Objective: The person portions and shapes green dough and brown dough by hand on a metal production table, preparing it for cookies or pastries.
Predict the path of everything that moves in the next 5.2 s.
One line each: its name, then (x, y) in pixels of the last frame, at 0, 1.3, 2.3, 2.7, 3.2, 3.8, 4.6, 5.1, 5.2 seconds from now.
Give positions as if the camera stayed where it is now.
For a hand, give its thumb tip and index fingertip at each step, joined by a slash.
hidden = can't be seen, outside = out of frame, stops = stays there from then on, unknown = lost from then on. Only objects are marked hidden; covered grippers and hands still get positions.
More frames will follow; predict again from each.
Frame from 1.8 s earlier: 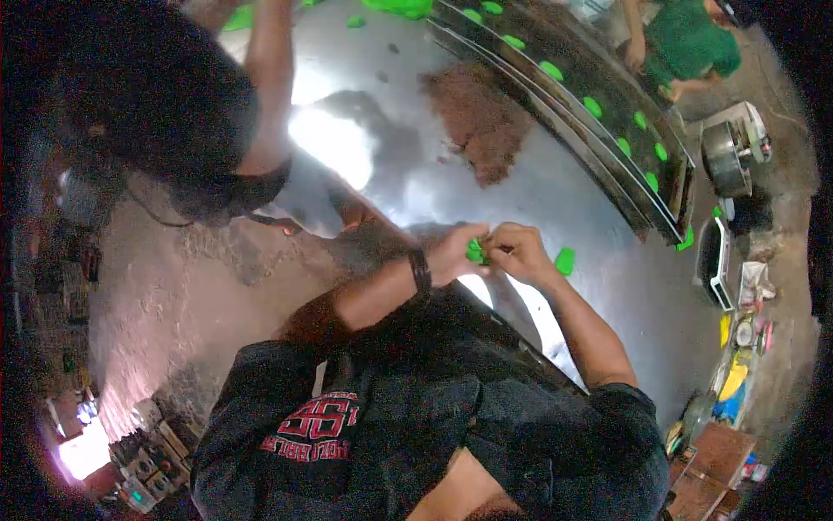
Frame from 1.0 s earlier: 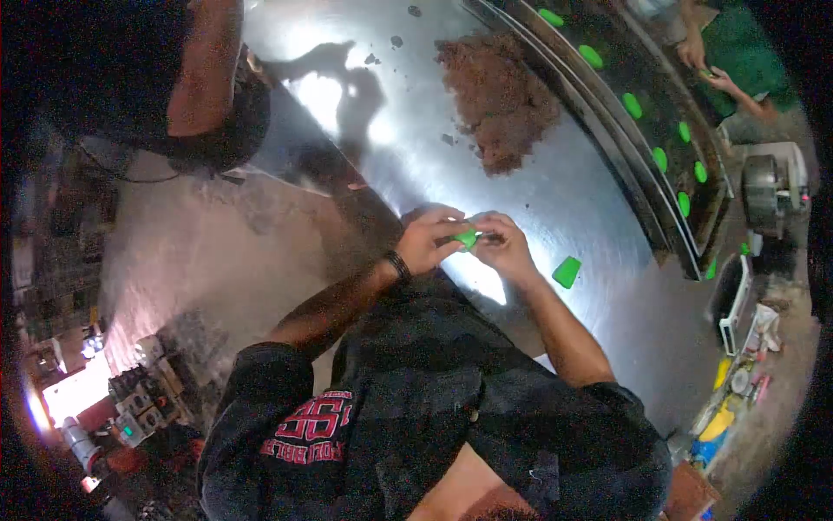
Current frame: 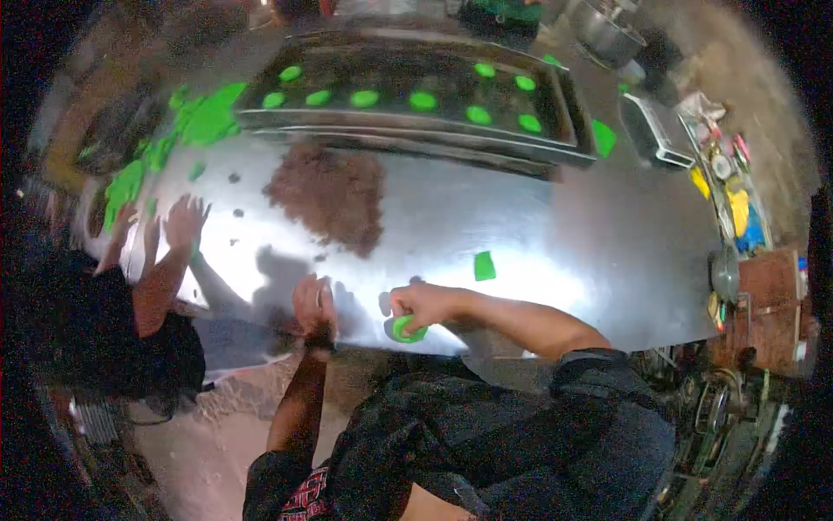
small green dough piece: (407, 328) (524, 102) stops
small green dough piece: (484, 266) (409, 307) (324, 293) (371, 281) (311, 361) (386, 334) (371, 326) (342, 356) (353, 334)
left hand: (328, 291)/(322, 280) (376, 298)/(385, 302) (305, 295)/(319, 279) (342, 274)/(354, 265) (307, 352)/(309, 338) (372, 314)/(387, 307) (374, 331)/(372, 321) (319, 361)/(320, 351) (308, 369)/(308, 358)
right hand: (404, 327)/(396, 310) (411, 320)/(407, 300) (381, 240)/(380, 236) (381, 283)/(357, 269) (322, 357)/(318, 351) (391, 327)/(386, 318) (381, 328)/(375, 316) (316, 307)/(309, 280) (330, 313)/(324, 286)

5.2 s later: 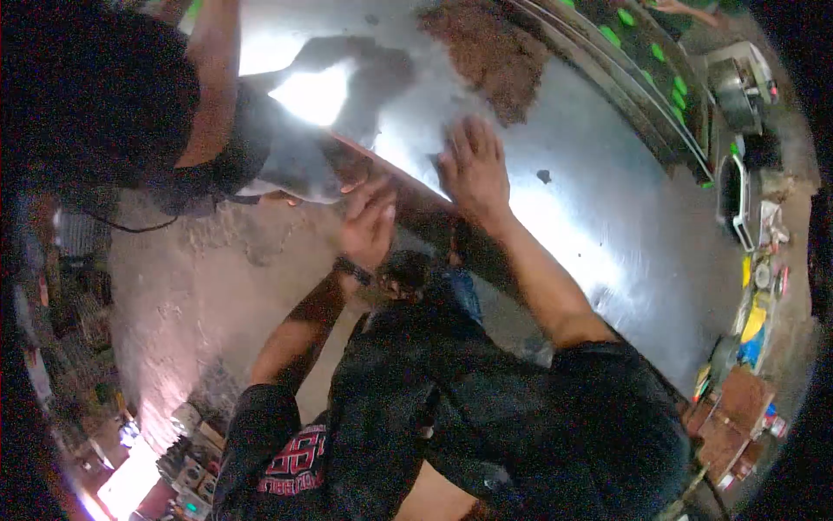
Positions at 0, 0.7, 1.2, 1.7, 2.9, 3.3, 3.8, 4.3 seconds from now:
small green dough piece: (499, 186) (600, 104) (662, 48) (654, 64) stops
left hand: (390, 209)/(395, 197) (484, 153)/(486, 120) (483, 153)/(481, 121) (458, 158)/(454, 134) (286, 185)/(291, 186) (288, 161)/(292, 164) (284, 155)/(289, 157) (289, 177)/(312, 170)
right hand: (448, 159)/(458, 127) (649, 101)/(642, 84) (689, 43)/(688, 38) (480, 7)/(470, 5) outside outside outside outside

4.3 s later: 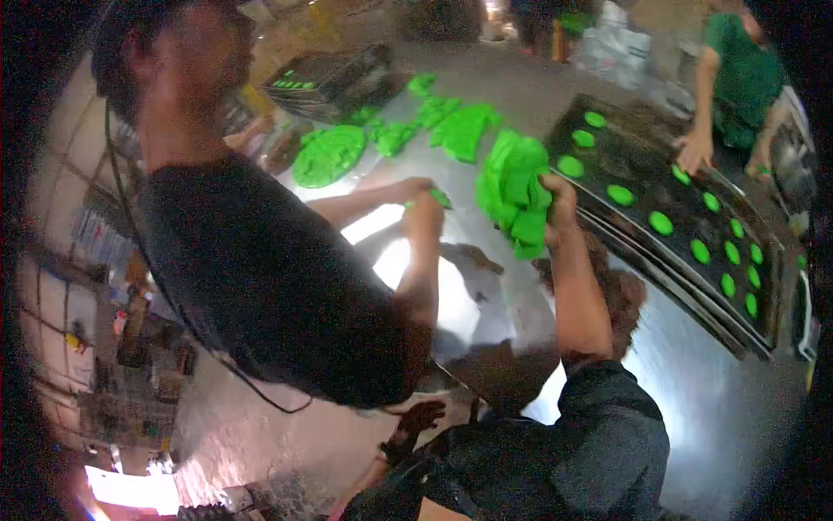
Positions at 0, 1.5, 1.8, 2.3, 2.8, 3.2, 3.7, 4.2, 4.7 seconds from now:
scored green dough slab: (514, 190) (742, 422) (737, 427) (736, 422) (729, 421) (725, 428) (729, 422) (730, 418) (733, 437)
small green dough piece: hidden hidden (686, 494) (757, 430) stops
small green dough piece: hidden hidden hidden hidden (744, 392) (764, 373) stops
left hand: (422, 405)/(441, 401) (716, 451)/(730, 431) (700, 458)/(705, 452) (723, 429)/(731, 419) (753, 404)/(752, 392) (736, 412)/(751, 387) (737, 437)/(744, 414) (710, 460)/(714, 459) (738, 443)/(741, 424)
right hand: (548, 179)/(518, 167) (731, 441)/(734, 443) (693, 493)/(701, 486) (737, 436)/(743, 431) (754, 442)/(757, 438) (742, 411)/(749, 408) unknown

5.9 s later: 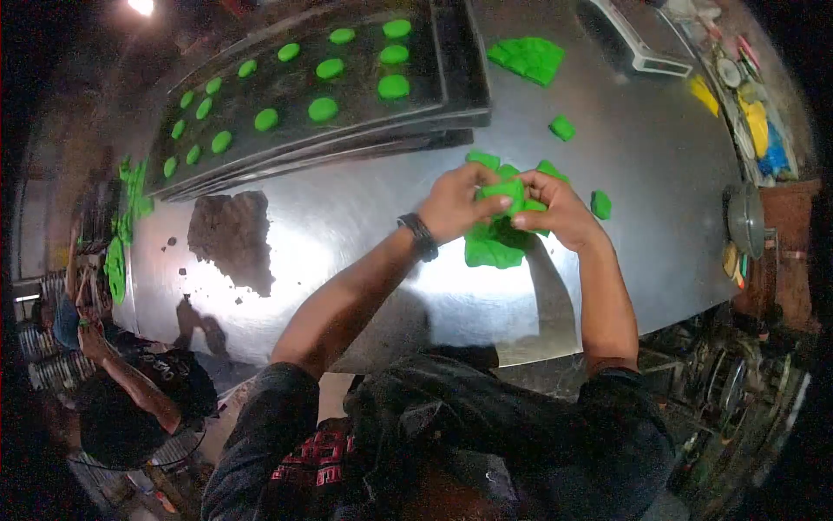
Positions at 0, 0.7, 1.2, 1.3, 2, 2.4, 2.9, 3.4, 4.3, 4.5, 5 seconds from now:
small green dough piece: hidden hidden (556, 88) (518, 103) stops
stretchy green dough clump: (551, 173) (551, 173) (551, 173) (551, 173) (581, 229) (737, 241) (750, 220) (646, 218) (559, 188) (634, 182) (549, 212)
left hand: (500, 201)/(492, 187) (466, 219)/(469, 202) (510, 250)/(513, 209) (510, 249)/(513, 208) (531, 208)/(523, 195) (535, 165)/(516, 147) (557, 175)/(544, 146) (532, 242)/(530, 219) (524, 221)/(521, 199) (472, 241)/(474, 231) (475, 288)/(477, 276)
right hand: (519, 218)/(517, 189) (515, 176)/(526, 161) (556, 115)/(567, 107) (546, 143)/(554, 129) (623, 223)/(616, 191) (781, 267)/(779, 245) (792, 251)/(794, 231) (698, 209)/(694, 208) (564, 193)/(576, 180) (633, 181)/(639, 175) (556, 232)/(568, 215)

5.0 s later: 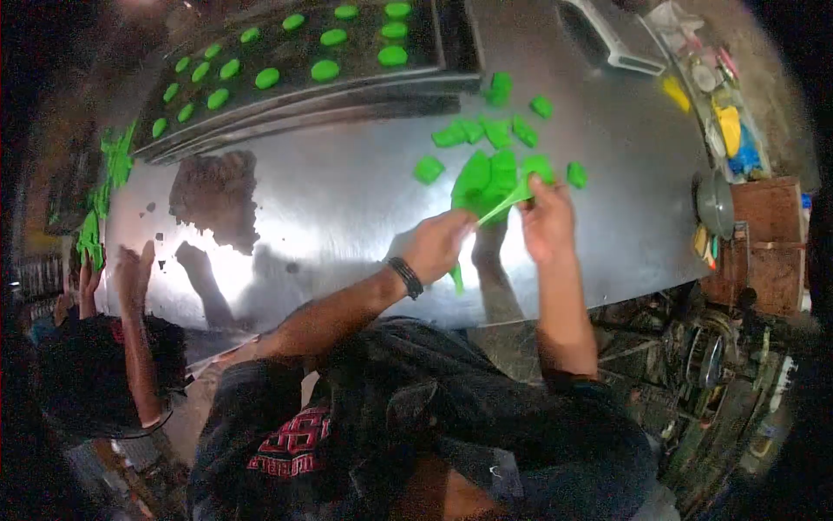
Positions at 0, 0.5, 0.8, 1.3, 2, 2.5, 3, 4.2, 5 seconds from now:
small green dough piece: hidden hidden hidden (568, 121) (265, 322) (244, 352) (256, 324) (233, 339) (310, 295)
stretchy green dough clump: (531, 176) (550, 170) stops
left hand: (469, 230)/(469, 220) (347, 190)/(352, 189) (418, 212)/(418, 206) (402, 229)/(392, 202) (235, 314)/(252, 303) (228, 354)/(239, 339) (242, 326)/(249, 321) (225, 337)/(232, 323) (288, 274)/(319, 273)
right hand: (544, 175)/(553, 165) (510, 185)/(525, 176) (507, 173)/(520, 165) (592, 133)/(590, 106) (372, 238)/(373, 203) (248, 364)/(245, 351) (286, 280)/(277, 273) (247, 361)/(228, 347) (324, 300)/(313, 289)

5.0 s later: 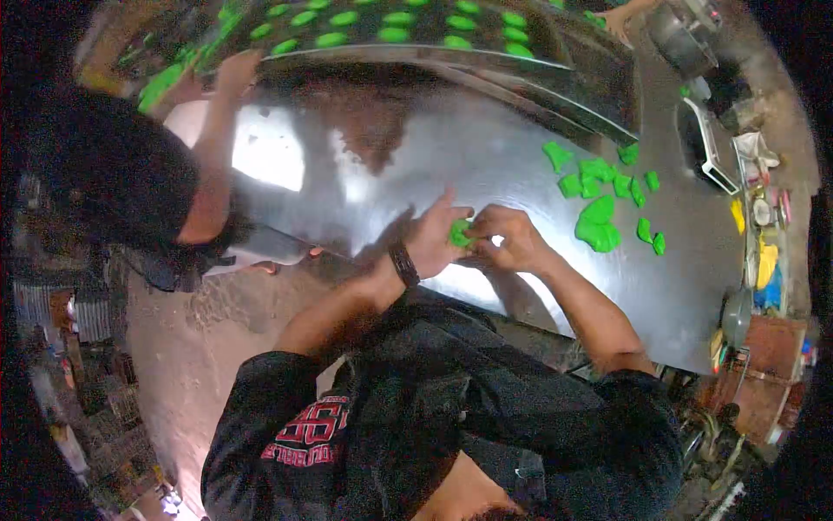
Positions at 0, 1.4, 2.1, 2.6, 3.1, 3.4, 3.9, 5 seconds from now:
small green dough piece: (461, 233) hidden (608, 99) (592, 101) stops
small green dough piece: (570, 185) (570, 185) (570, 185) (567, 186) (395, 215) (396, 219) (417, 220) (345, 251)
left hand: (455, 203)/(478, 218) (363, 225)/(365, 228) (454, 204)/(456, 185) (458, 193)/(458, 186) (363, 192)/(383, 210) (354, 206)/(374, 214) (405, 214)/(408, 209) (327, 247)/(336, 228)
right hand: (476, 244)/(471, 229) (428, 184)/(442, 159) (608, 108)/(609, 98) (576, 182)/(579, 173) (389, 230)/(391, 211) (397, 221)/(396, 211) (395, 138)/(387, 131) (356, 243)/(354, 242)

